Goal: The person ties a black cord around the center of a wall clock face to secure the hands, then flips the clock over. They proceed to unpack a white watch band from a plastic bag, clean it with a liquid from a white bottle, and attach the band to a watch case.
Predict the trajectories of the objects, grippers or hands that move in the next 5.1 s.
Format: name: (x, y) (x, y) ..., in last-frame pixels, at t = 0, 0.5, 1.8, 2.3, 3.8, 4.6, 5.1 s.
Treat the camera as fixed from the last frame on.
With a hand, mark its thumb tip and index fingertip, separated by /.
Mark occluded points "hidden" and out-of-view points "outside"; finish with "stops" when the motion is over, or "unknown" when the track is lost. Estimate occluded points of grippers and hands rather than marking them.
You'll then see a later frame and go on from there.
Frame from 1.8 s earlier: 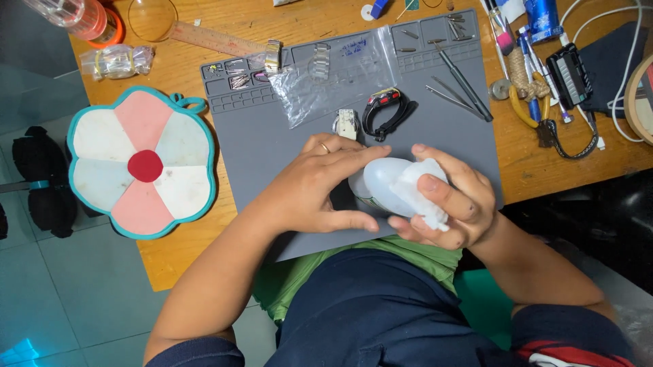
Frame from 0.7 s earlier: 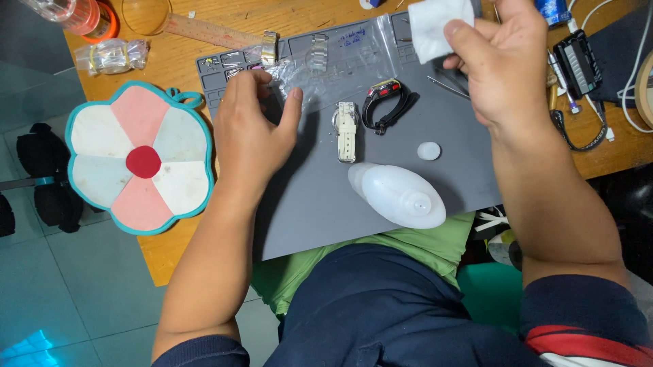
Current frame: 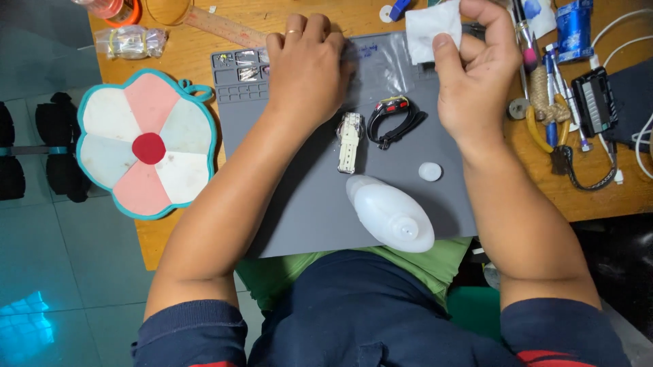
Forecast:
white cotton pad: (433, 32) (491, 9) (420, 37) (429, 25) (440, 26) (402, 61) (557, 16)
clear plastic zip bag: (372, 66) (398, 39) (444, 9) (435, 56) (432, 85) (426, 37) (360, 57)
left hand: (352, 63)/(336, 47) (372, 46)/(376, 22) (369, 8)/(434, 11) (367, 28)/(435, 21) (383, 105)/(443, 60) (353, 11)/outside (356, 1)/(364, 13)
right hand: (441, 34)/(461, 11) (499, 22)/outside (433, 71)/(420, 33) (400, 107)/(430, 28) (401, 140)/(445, 30) (384, 128)/(406, 54) (532, 27)/(532, 8)

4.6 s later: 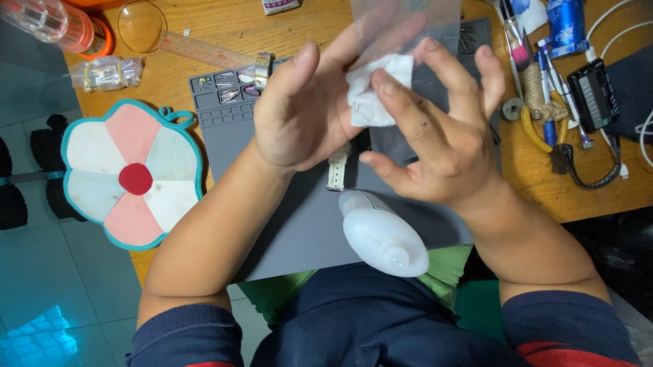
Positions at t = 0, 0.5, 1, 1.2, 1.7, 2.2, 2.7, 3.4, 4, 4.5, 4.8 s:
white plastic bottle: (383, 236) (383, 236) (383, 236) (383, 236) (383, 236) (383, 238) (381, 240) (370, 250) (372, 248) stops
white cotton pad: (377, 90) (541, 28) hidden hidden hidden hidden hidden hidden hidden hidden hidden
clear plastic zip bag: (406, 51) (342, 72) (317, 89) (332, 85) (289, 114) stops
left hand: (318, 50)/(394, 8) (326, 28)/(336, 38) (303, 59)/(296, 48) (323, 66)/(324, 50) (360, 275)/(370, 175) (362, 266)/(371, 199) (361, 268)/(371, 206) stops
right hand: (365, 158)/(382, 82) (514, 40)/(514, 20) unknown

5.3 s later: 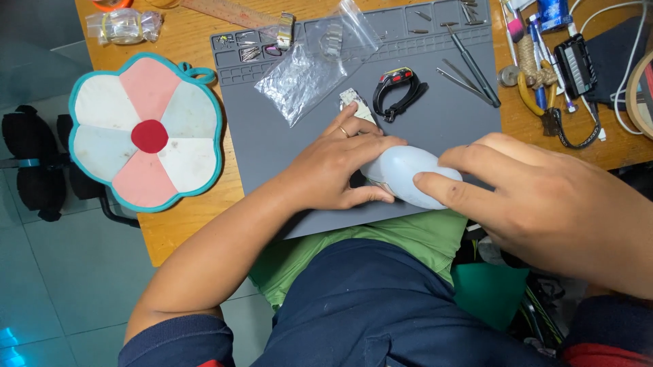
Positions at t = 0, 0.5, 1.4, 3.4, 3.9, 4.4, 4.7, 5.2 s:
watch with white strap: (355, 103) (355, 103) (355, 103) (364, 122) (357, 109) (360, 105) (359, 107) (363, 105)
left hand: (393, 201)/(404, 144) (393, 202)/(402, 145) (393, 205)/(402, 148) (349, 116)/(356, 85) (354, 101)/(353, 87) (360, 110)/(351, 77) (361, 106)/(359, 84) (362, 117)/(348, 88)
right hand: (483, 184)/(429, 183) (429, 214)/(452, 176) (424, 215)/(455, 180) (397, 110)/(402, 90) (365, 117)/(370, 95) (374, 97)/(368, 80) (376, 97)/(371, 83) (386, 81)/(381, 80)

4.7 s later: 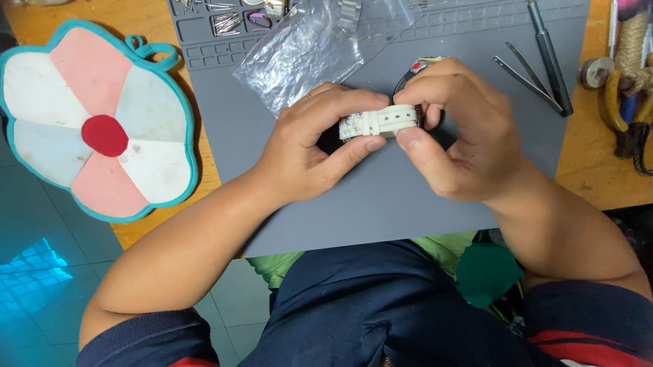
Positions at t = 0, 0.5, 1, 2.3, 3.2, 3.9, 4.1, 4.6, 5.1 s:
watch with white strap: (379, 122) (386, 121) (400, 120) (398, 129) (390, 127) (391, 120) (392, 122) (392, 135) (389, 135)
left hand: (381, 138)/(383, 104) (380, 151)/(365, 109) (379, 137)/(393, 128) (388, 148)/(384, 146) (384, 141)/(377, 116) (380, 135)/(382, 116) (381, 133)/(380, 120) (389, 152)/(375, 152) (371, 142)/(368, 132)
right hand: (405, 125)/(401, 103) (424, 108)/(418, 103) (425, 111)/(412, 106) (419, 110)/(405, 101) (427, 99)/(411, 88) (423, 101)/(409, 88) (422, 106)/(408, 94) (414, 114)/(402, 99) (415, 126)/(405, 99)

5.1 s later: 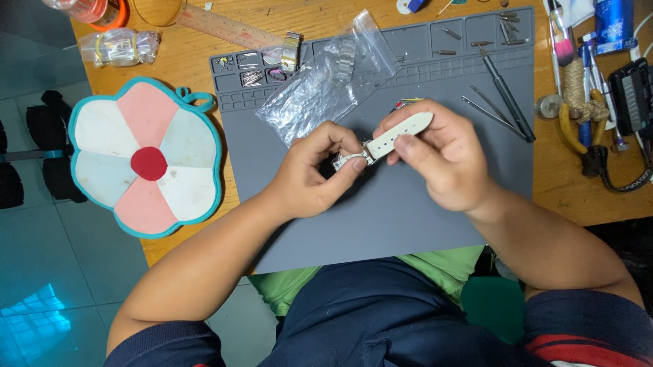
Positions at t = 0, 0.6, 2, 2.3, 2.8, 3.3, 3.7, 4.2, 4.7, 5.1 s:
watch with white strap: (371, 150) (356, 154) (346, 164) (353, 156) (357, 163) (365, 158) (368, 155) (370, 151) (341, 159) (341, 163)
black and red watch: (408, 104) (408, 104) (408, 104) (408, 104) (408, 104) (408, 104) (440, 80) (418, 96) stops
small metal pin tool bit: (482, 43) (482, 43) (482, 43) (482, 43) (482, 43) (482, 43) (482, 43) (469, 50) (454, 57) (442, 64)
left hand: (361, 159)/(357, 151) (321, 141)/(322, 118) (289, 113)/(317, 89) (327, 134)/(331, 82) (340, 133)/(358, 116) (349, 136)/(364, 125) (353, 136)/(365, 124) (354, 136)/(368, 125) (345, 134)/(357, 114) (344, 128)/(362, 110)
right hand: (393, 145)/(384, 127) (380, 159)/(374, 134) (350, 178)/(343, 136) (355, 167)/(356, 144) (513, 36)/(508, 48) unknown

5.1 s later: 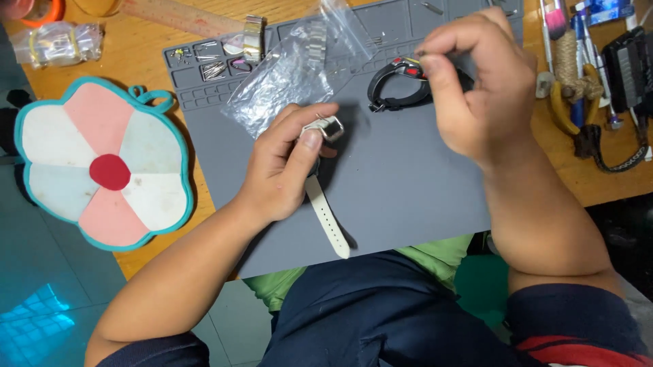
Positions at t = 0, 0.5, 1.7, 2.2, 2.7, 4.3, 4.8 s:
clear plastic zip bag: (294, 71) (294, 71) (294, 71) (293, 81) (296, 86) (286, 93) (294, 80)
watch with white strap: (315, 171) (308, 178) (317, 177) (334, 213) (336, 221) stops
small metal pin tool bit: (421, 53) (349, 126) (380, 94) (378, 67) (376, 47) hidden hidden
left hand: (316, 133)/(335, 110) (323, 131)/(332, 116) (333, 139)/(344, 124) (327, 152)/(333, 140) (317, 157)/(320, 143) (317, 166)/(322, 154) (319, 168)/(324, 156)
right hand: (436, 51)/(431, 51) (357, 140)/(350, 126) (383, 90)/(384, 88) (425, 66)/(406, 67) (387, 44)/(397, 47) (328, 46)/(321, 48) (343, 21)/(354, 30)

